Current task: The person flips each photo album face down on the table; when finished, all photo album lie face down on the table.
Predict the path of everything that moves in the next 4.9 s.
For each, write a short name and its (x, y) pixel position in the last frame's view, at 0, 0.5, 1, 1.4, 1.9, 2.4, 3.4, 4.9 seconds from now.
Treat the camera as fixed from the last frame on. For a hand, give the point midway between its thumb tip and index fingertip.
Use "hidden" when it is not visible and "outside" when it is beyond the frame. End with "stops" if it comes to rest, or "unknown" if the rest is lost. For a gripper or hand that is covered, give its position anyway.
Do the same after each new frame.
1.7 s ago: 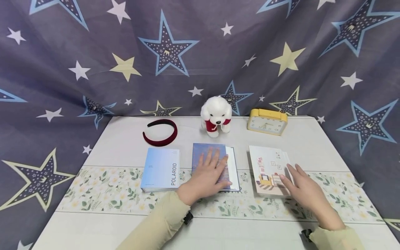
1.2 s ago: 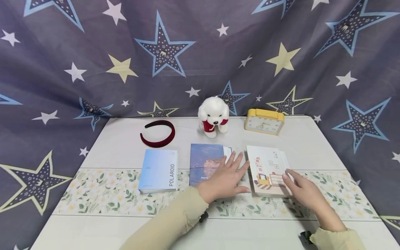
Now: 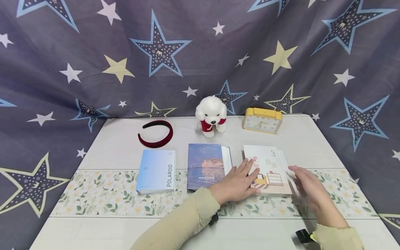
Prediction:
white illustrated photo album: (267, 170) (267, 170) (266, 170) (266, 169) (264, 167) (260, 165) (251, 163) (255, 163)
right hand: (288, 167) (290, 165) (292, 164) (292, 163) (288, 158) (271, 161) (250, 169) (264, 167)

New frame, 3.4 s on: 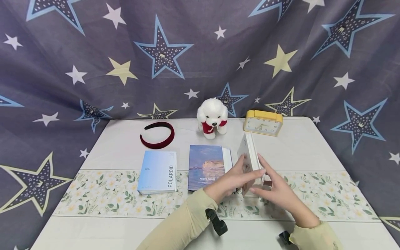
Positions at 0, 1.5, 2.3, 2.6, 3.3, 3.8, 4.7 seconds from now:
white illustrated photo album: (251, 164) (256, 164) (260, 167) stops
left hand: (249, 161) (239, 159) (246, 168) (247, 171) (244, 174) (240, 171) (207, 168)
right hand: (250, 170) (265, 169) (270, 170) (270, 171) (271, 173) (262, 170) (228, 167)

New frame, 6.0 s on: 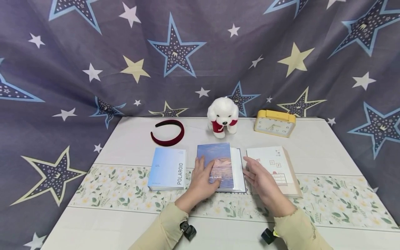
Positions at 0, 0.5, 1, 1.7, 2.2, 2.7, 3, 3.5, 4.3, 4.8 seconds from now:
left hand: (213, 169) (214, 169) (213, 166) (211, 162) (210, 158) (212, 155) (214, 155) (206, 155) (203, 155) (201, 157)
right hand: (243, 159) (243, 158) (242, 158) (230, 159) (226, 160) (223, 160) (218, 166) (214, 174) (219, 173) (222, 173)

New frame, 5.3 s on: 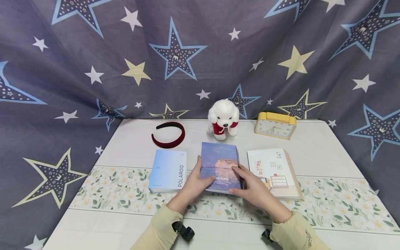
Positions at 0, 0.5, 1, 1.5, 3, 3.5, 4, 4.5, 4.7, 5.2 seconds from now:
left hand: (203, 164) (206, 169) (207, 170) (207, 173) (193, 167) (174, 164) unknown

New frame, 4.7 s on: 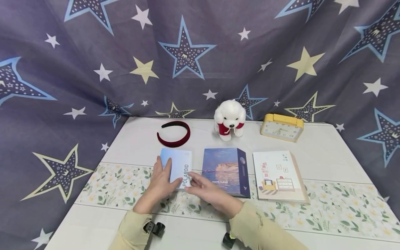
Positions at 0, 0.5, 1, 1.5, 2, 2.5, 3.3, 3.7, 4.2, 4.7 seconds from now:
left hand: (171, 168) (169, 168) (168, 166) (166, 163) (170, 162) (175, 163) (175, 160) (170, 159) (161, 156) (158, 158)
right hand: (183, 179) (182, 177) (186, 173) (186, 171) (189, 169) (190, 166) (182, 173) (182, 179) stops

